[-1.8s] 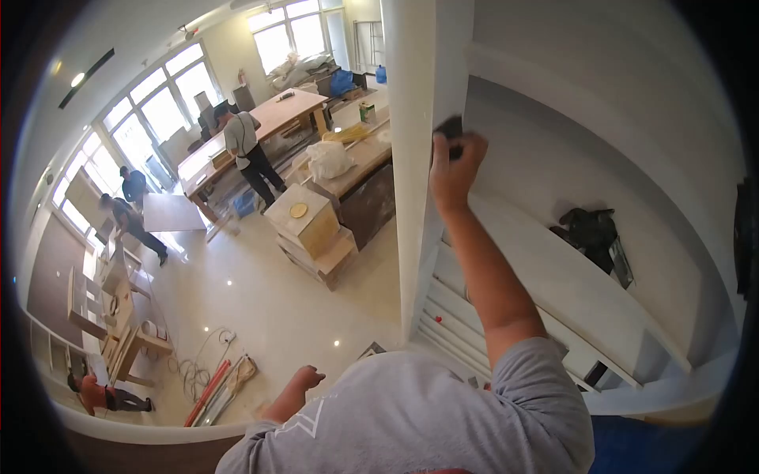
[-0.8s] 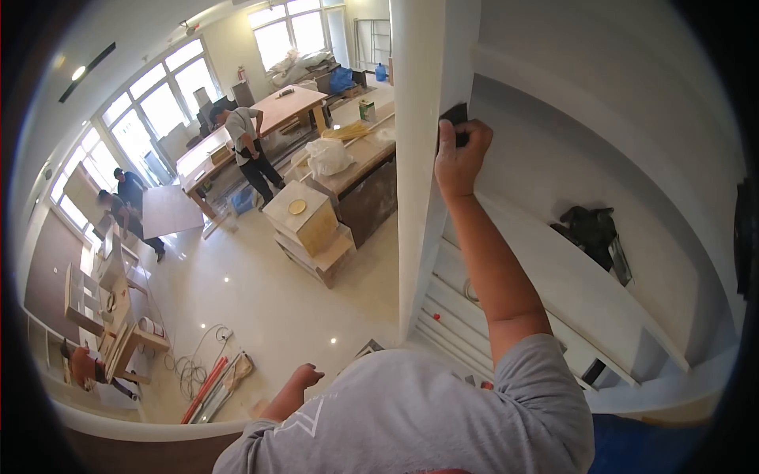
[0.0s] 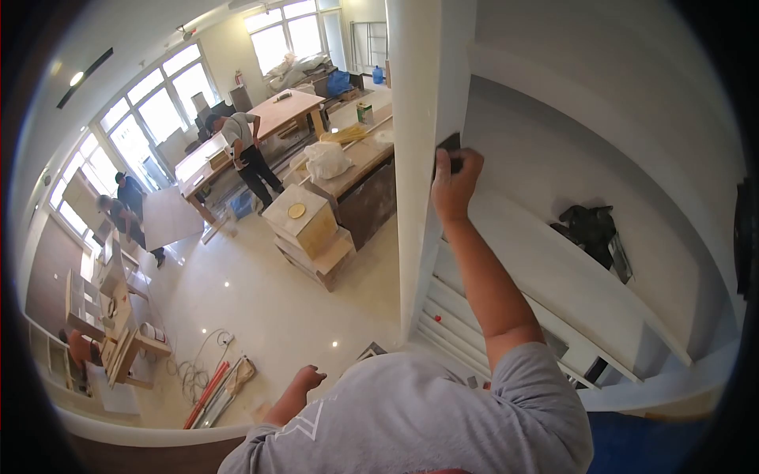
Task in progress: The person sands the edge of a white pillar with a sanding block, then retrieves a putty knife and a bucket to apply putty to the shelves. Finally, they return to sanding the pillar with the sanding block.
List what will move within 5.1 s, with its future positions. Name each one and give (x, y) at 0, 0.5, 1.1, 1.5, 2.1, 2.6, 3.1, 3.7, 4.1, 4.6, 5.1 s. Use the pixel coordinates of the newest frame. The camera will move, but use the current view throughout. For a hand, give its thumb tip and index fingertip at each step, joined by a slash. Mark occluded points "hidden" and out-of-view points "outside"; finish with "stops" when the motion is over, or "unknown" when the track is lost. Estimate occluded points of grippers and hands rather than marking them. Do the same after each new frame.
black sandpaper sanding block: (449, 148) (457, 174) (450, 143) (448, 161) (451, 144) (450, 156) (448, 164) (449, 168) (448, 175) (452, 160) (447, 184)
right hand: (435, 153)/(454, 153) (450, 172)/(470, 173) (434, 153)/(449, 160) (437, 160)/(449, 166) (435, 152)/(451, 155) (435, 163)/(449, 167) (434, 167)/(444, 167) (437, 173)/(447, 174) (435, 177)/(446, 179) (435, 169)/(447, 171) (432, 187)/(441, 189)

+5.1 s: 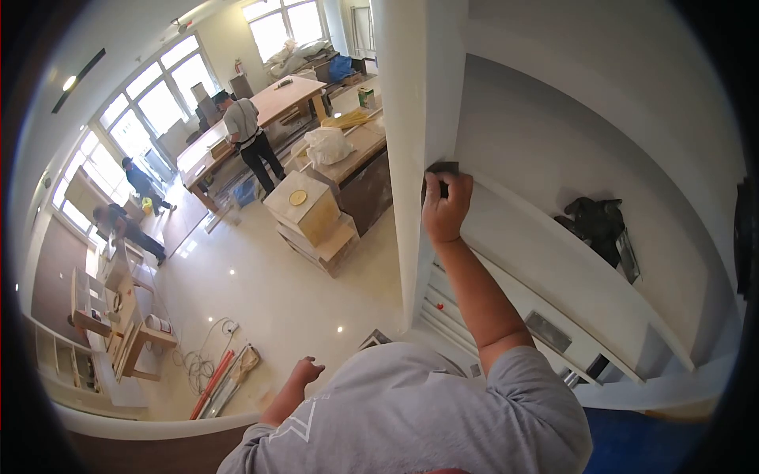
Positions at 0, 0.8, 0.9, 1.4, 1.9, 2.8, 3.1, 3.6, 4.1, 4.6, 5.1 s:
black sandpaper sanding block: (442, 173) (444, 147) (444, 154) (443, 163) (429, 250) (384, 178) (401, 154) (399, 120) (397, 101) (401, 108) (396, 63)
left hand: (324, 367)/(313, 360) (323, 371)/(312, 365) (322, 371)/(311, 365) (326, 367)/(315, 361) (349, 338)/(341, 325) (393, 180)/(366, 157) (416, 149)/(377, 128) (415, 129)/(369, 104) (416, 101)/(368, 79) (423, 109)/(372, 84) (416, 61)/(363, 44)
right hand: (426, 175)/(437, 178) (431, 152)/(441, 154) (432, 162)/(440, 165) (431, 167)/(439, 169) (429, 252)/(431, 245) (568, 207)/(582, 202) (570, 212)/(582, 212) stops

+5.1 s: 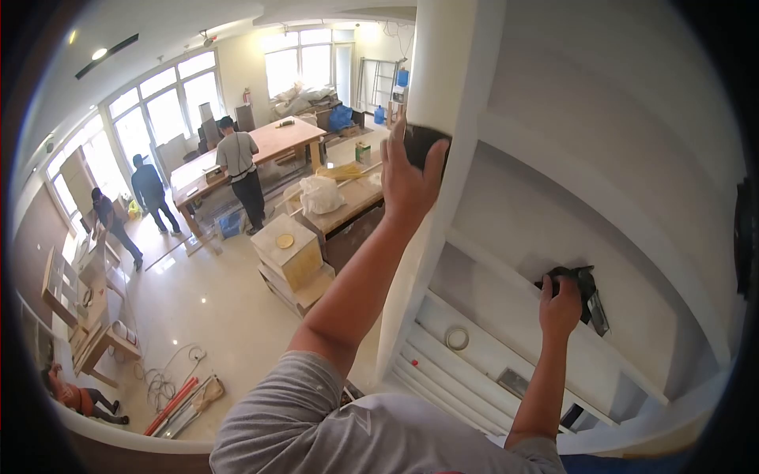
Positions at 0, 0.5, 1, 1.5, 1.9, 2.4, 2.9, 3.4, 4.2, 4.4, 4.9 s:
black sandpaper sanding block: (426, 146) outside outside outside outside outside outside outside hidden outside hidden
left hand: (443, 147)/(400, 122) outside outside outside unknown

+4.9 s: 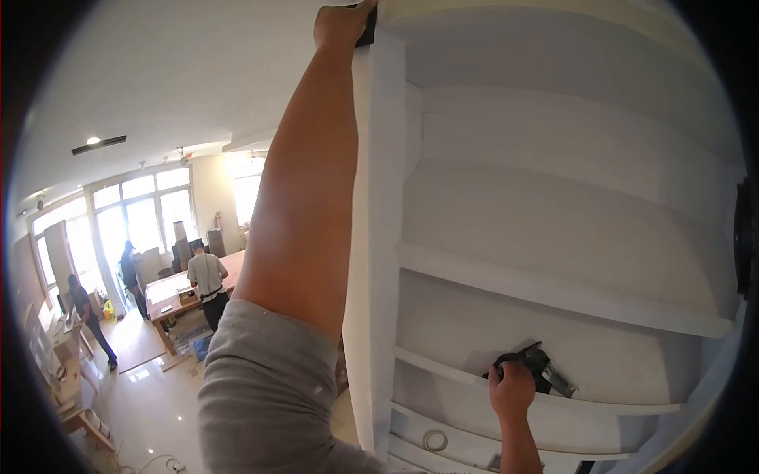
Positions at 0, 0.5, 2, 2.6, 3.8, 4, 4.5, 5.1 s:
black sandpaper sanding block: (365, 27) (353, 50) (439, 174) (407, 43) (417, 18) (418, 22) (421, 21) (422, 14)
left hand: (377, 5)/(354, 26) (362, 18)/(351, 42) (411, 169)/(407, 160) (413, 119)/(376, 65) (373, 191)/(378, 175) stops
right hand: (492, 371)/(503, 369) (492, 371)/(504, 368) (425, 162)/(459, 105) (393, 20)/(394, 4) outside stops

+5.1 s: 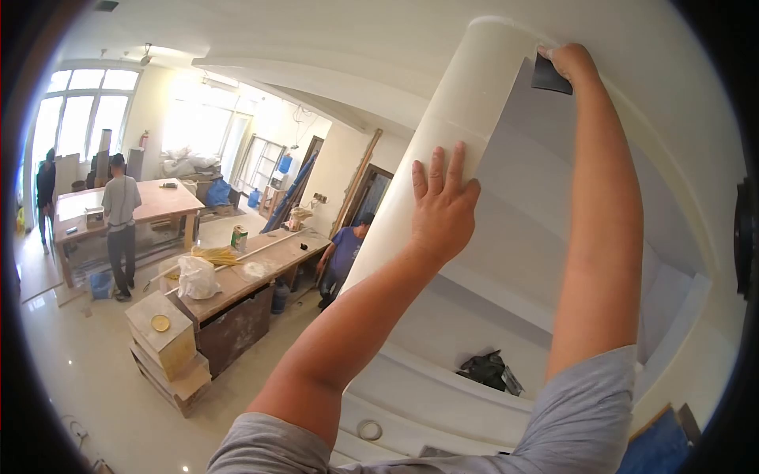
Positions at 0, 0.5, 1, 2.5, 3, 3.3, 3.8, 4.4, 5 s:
black sandpaper sanding block: (549, 73) (545, 71) (543, 71) (547, 93) (510, 193) (496, 206) (468, 130) (456, 145) (465, 118)
left hand: (463, 199)/(471, 187) (462, 200)/(470, 188) (463, 201)/(470, 189) (461, 201)/(470, 190) (483, 240)/(492, 179) (481, 231)/(506, 172) (443, 131)/(482, 110) (450, 193)/(467, 122) (491, 153)/(452, 106)
right hand: (538, 42)/(557, 57) (540, 40)/(555, 54) (538, 41)/(556, 57) (530, 63)/(549, 74) (527, 163)/(525, 151) (509, 233)/(516, 199) (518, 300)/(532, 298) stops

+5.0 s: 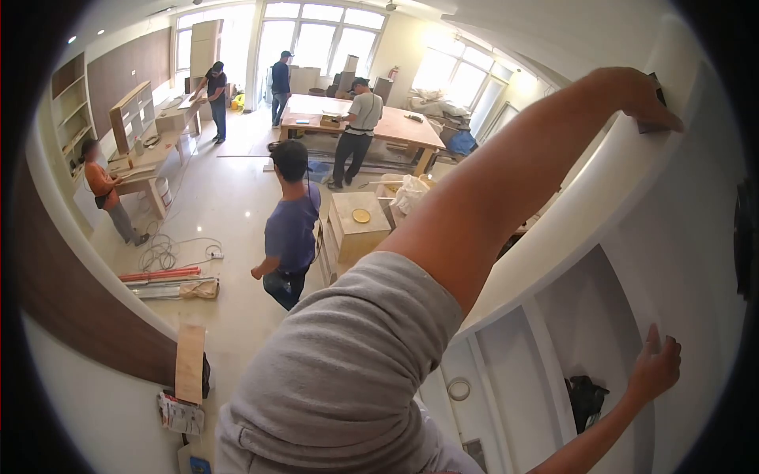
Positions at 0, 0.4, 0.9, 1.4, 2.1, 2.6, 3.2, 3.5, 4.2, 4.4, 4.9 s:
black sandpaper sanding block: (655, 104) (666, 111) (656, 106) (667, 90) (666, 102) (663, 100) (657, 83) (664, 100) (652, 90) (653, 94) (495, 271)
left hand: (670, 141)/(648, 94) (657, 131)/(650, 75) (638, 105)/(629, 69) (677, 112)/(662, 67) (672, 128)/(665, 81) (671, 128)/(663, 82) (668, 111)/(651, 63) (674, 125)/(657, 79) (660, 110)/(644, 63) (662, 114)/(641, 70) (504, 286)/(495, 255)

